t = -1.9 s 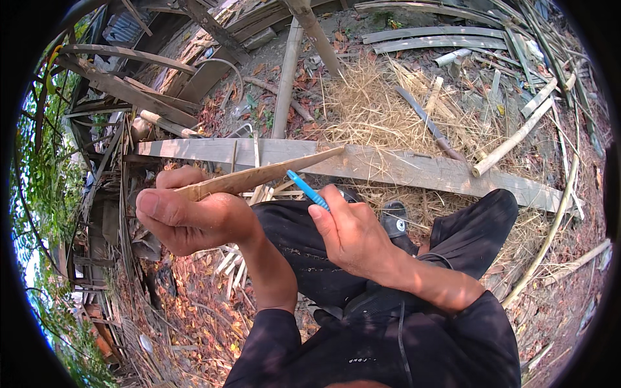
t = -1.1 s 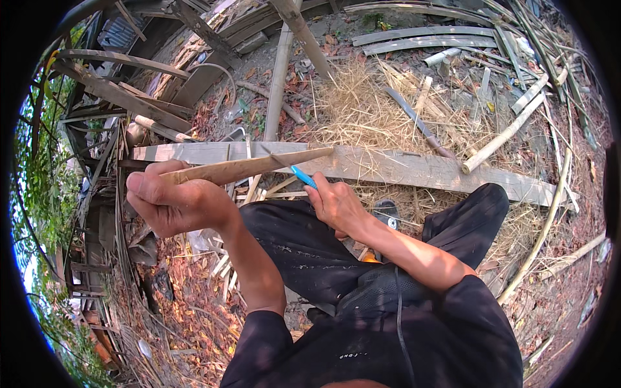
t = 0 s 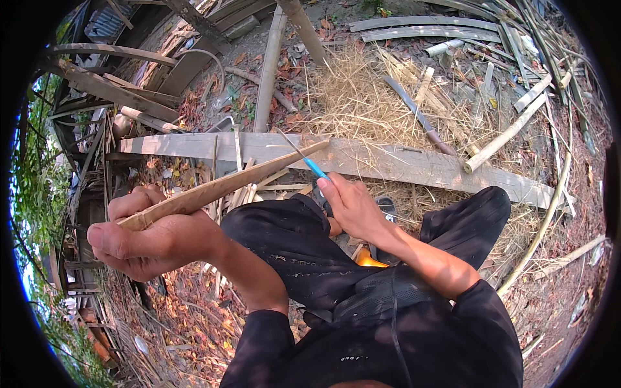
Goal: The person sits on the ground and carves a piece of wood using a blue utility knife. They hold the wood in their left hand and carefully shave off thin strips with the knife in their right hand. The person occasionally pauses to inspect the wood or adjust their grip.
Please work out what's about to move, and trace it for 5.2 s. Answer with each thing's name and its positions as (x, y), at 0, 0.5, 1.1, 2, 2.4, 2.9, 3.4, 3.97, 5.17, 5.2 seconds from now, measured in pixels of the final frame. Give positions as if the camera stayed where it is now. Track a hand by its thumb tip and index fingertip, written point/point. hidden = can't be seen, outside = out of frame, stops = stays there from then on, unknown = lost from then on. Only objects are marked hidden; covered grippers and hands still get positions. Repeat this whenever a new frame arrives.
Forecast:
long flat bamboo strip: (233, 182) (223, 207) (241, 185) (244, 167) (241, 167) (248, 168) (221, 177) (220, 172) (255, 175) (256, 176)
blue-handled knife: (309, 162) (273, 209) (291, 178) (295, 154) (335, 153) (341, 152) (236, 169) (248, 196) (327, 188) (321, 178)
left hand: (86, 234)/(124, 222) (106, 255)/(139, 243) (96, 217)/(131, 201) (87, 194)/(120, 179) (86, 191)/(120, 181) (81, 194)/(120, 187) (87, 201)/(125, 194) (83, 203)/(137, 193) (105, 219)/(164, 180) (107, 221)/(165, 182)
right hand: (322, 183)/(331, 193) (292, 214)/(307, 212) (306, 196)/(318, 199) (314, 171)/(324, 179) (340, 161)/(350, 169) (347, 159)/(349, 174) (264, 212)/(281, 201) (279, 237)/(294, 230) (337, 219)/(349, 221) (338, 218)/(350, 221)

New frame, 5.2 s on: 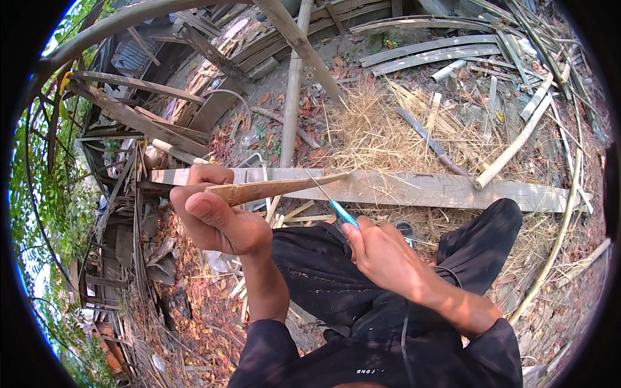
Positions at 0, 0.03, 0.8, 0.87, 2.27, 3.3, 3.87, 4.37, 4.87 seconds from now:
long flat bamboo strip: (277, 187) (277, 188) (273, 190) (272, 190) (270, 181) (263, 178) (271, 173) (247, 180) (261, 176)
blue-handled knife: (336, 207) (331, 198) (330, 189) (307, 192) (316, 181) (337, 180) (366, 185) (260, 174) (318, 189)
left hand: (185, 202)/(217, 191) (186, 204)/(218, 192) (199, 201)/(226, 188) (200, 204)/(227, 189) (164, 182)/(200, 182) (151, 181)/(184, 182) (150, 177)/(186, 179) (161, 184)/(194, 183) (162, 177)/(198, 178)
right hand: (344, 230)/(356, 233) (344, 229)/(356, 233) (332, 220)/(344, 222) (322, 226)/(334, 223) (330, 199)/(340, 205) (345, 192)/(352, 199) (366, 188)/(374, 195) (290, 208)/(296, 203) (328, 212)/(338, 213)

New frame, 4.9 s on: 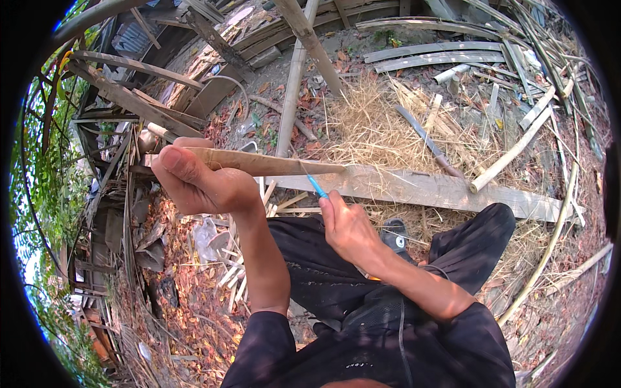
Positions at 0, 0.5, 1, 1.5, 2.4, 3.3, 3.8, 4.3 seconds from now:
long flat bamboo strip: (260, 165) (260, 169) (272, 161) (270, 165) (265, 171) (260, 158) (260, 168) (261, 174)
blue-handled knife: (313, 182) (334, 189) (324, 186) (335, 178) (334, 174) (318, 160) (234, 175) (248, 177)
left hand: (156, 161)/(193, 163) (154, 169)/(188, 171) (154, 158)/(186, 159) (149, 165)/(183, 167) (131, 179)/(167, 173) (164, 124)/(184, 104) (152, 152)/(188, 161) (164, 152)/(187, 162)
right hand: (322, 205)/(332, 207) (337, 204)/(344, 210) (338, 199)/(344, 206) (343, 189)/(348, 195) (345, 183)/(350, 192) (335, 182)/(341, 195) (260, 212)/(282, 214) (273, 206)/(289, 214)

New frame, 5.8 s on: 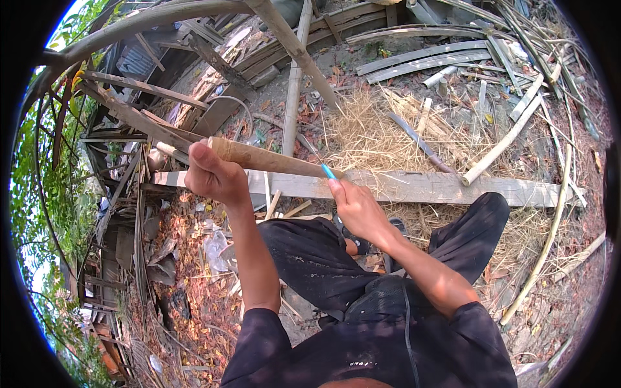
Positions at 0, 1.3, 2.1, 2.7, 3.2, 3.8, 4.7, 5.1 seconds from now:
long flat bamboo strip: (274, 162) (287, 170) (291, 179) (279, 173) (284, 178) (284, 170) (268, 175) (274, 177)
blue-handled knife: (327, 171) (360, 203) (375, 205) (324, 191) (305, 195) (289, 181) (318, 188) (306, 181)
left hand: (191, 144)/(217, 152) (199, 137)/(225, 146) (197, 147)/(226, 155) (196, 154)/(225, 161) (202, 160)/(226, 171) (195, 151)/(221, 159) (180, 164)/(200, 167) (182, 167)/(212, 176)
right hand: (332, 183)/(339, 198) (364, 203)/(370, 213) (373, 198)/(377, 210) (325, 200)/(335, 217) (317, 210)/(330, 222) (309, 196)/(319, 208) (330, 198)/(337, 212) (319, 191)/(327, 208)

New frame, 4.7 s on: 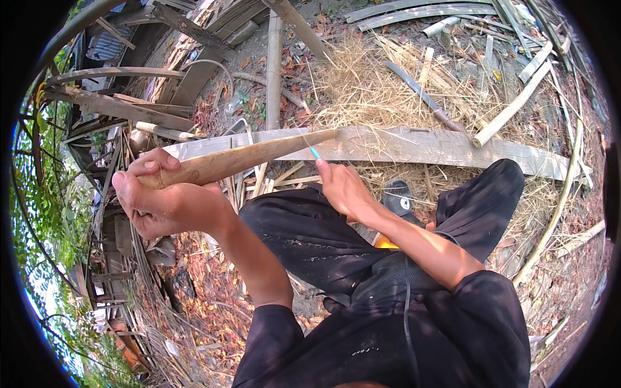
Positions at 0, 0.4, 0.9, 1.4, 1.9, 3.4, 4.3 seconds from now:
long flat bamboo strip: (243, 158) (248, 163) (258, 156) (256, 154) (254, 152) (272, 161) (267, 158)
blue-handled knife: (314, 152) (298, 149) (335, 145) (329, 138) (354, 144) (350, 166) (322, 198)
left hand: (119, 172)/(147, 166) (118, 180)/(162, 177) (119, 186)/(154, 184) (107, 197)/(144, 189) (115, 183)/(145, 181) (133, 208)/(176, 204) (139, 222)/(175, 217)
right hand: (330, 165)/(338, 180) (316, 161)/(327, 179) (342, 150)/(349, 166) (336, 142)/(350, 165) (350, 146)/(363, 159) (345, 175)/(357, 194) (347, 210)/(368, 226)

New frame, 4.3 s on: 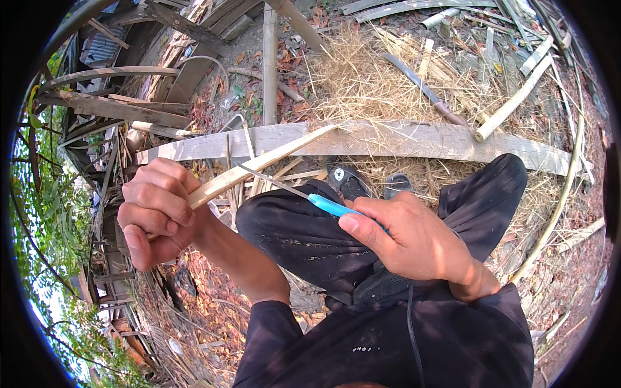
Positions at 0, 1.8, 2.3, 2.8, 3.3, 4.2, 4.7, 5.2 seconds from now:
long flat bamboo strip: (260, 162) (251, 169) (263, 150) (262, 145) (261, 136) (245, 148) (237, 161) (264, 154)
blue-handled knife: (320, 202) (331, 154) (304, 138) (350, 146) (324, 129) (333, 128) (299, 133) (359, 147)
left hand: (129, 238)/(166, 229) (117, 203)/(153, 201) (112, 164)/(151, 173) (101, 172)/(130, 179) (96, 164)/(130, 167) (100, 183)/(128, 190) (107, 208)/(142, 206) (111, 207)/(150, 203)
right hand: (347, 215)/(369, 229) (339, 165)/(350, 172) (317, 150)/(333, 166) (353, 150)/(366, 162) (332, 135)/(346, 155) (339, 133)/(348, 137) (315, 138)/(326, 155) (359, 152)/(366, 161)

